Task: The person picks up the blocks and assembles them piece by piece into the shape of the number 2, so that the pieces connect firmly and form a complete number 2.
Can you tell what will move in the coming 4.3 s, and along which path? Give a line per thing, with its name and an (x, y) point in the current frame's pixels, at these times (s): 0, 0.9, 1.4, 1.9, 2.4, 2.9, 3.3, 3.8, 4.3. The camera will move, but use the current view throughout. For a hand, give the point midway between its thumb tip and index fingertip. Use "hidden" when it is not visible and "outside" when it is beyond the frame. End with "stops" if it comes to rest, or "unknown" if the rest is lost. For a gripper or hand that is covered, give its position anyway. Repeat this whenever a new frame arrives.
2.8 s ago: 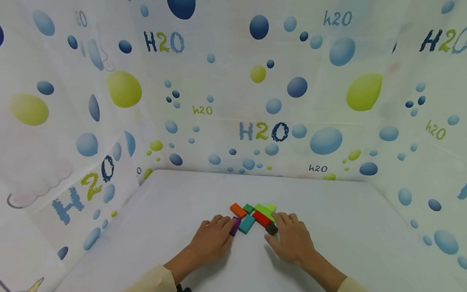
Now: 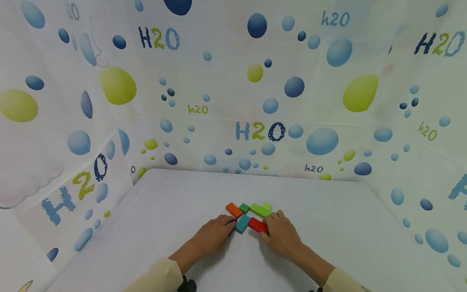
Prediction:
red rectangular block: (258, 226) (253, 252) (262, 266) (263, 273) stops
right hand: (257, 228) (251, 257) (261, 270) (263, 275) (262, 275) (260, 258) (262, 237) (266, 221) (267, 215)

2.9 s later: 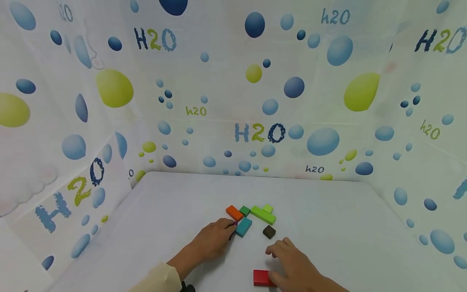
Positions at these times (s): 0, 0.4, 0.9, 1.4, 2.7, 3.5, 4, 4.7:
long lime green block: (263, 215) (263, 215) (263, 215) (263, 215) (262, 214) (263, 219) (257, 234) (245, 253)
right hand: (261, 263) (264, 241) (267, 223) (268, 217) (265, 221) (265, 225) (258, 240) (247, 258)

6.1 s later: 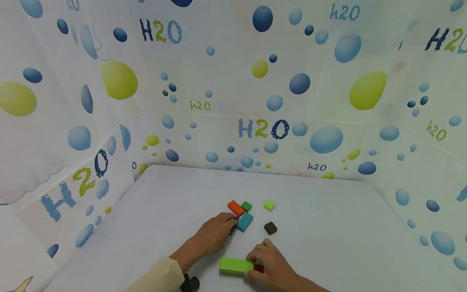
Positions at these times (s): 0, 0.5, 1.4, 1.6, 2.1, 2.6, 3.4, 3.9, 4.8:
teal rectangular block: (244, 222) (244, 222) (244, 222) (244, 222) (244, 222) (244, 223) (244, 225) (246, 228) (244, 240)
right hand: (238, 268) (239, 270) (239, 272) (239, 263) (240, 230) (242, 221) (242, 221) (245, 227) (243, 238)

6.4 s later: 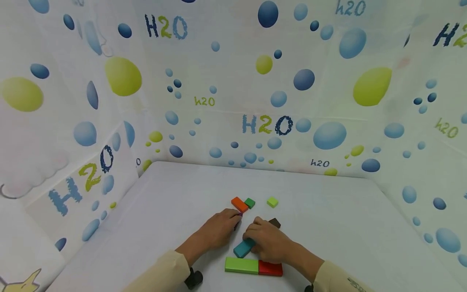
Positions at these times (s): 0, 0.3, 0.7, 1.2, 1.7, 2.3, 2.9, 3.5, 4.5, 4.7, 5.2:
teal rectangular block: (244, 247) (244, 248) (244, 247) (241, 247) (241, 247) (241, 246) (241, 246) (248, 239) (248, 243) stops
purple rectangular block: (240, 214) (240, 214) (240, 214) (240, 214) (240, 214) (240, 214) (240, 214) (240, 214) (235, 228) (235, 228) (241, 226)
right hand: (241, 246) (241, 244) (241, 245) (238, 245) (239, 243) (243, 232) (241, 224) (235, 219) (231, 225) (232, 225) (239, 223)

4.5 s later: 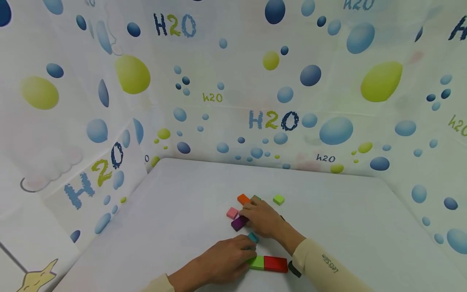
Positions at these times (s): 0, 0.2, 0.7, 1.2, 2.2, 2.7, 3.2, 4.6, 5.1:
purple rectangular block: (239, 222) (240, 222) (246, 220) (253, 224) (261, 232) stops
right hand: (237, 220) (238, 220) (245, 218) (252, 222) (258, 229) (258, 227) (265, 222) (273, 223) (274, 222)

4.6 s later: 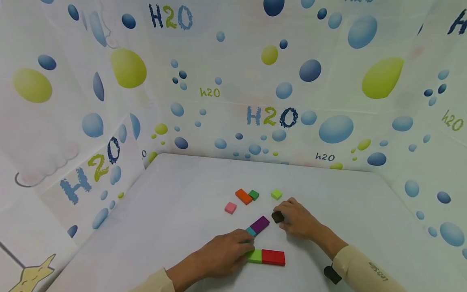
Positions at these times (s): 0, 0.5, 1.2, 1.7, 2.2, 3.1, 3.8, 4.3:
small dark brown square block: (277, 217) (277, 217) (270, 215) stops
right hand: (271, 218) (271, 217) (265, 216) (263, 215) (263, 214) (264, 213) (276, 195) (274, 193)

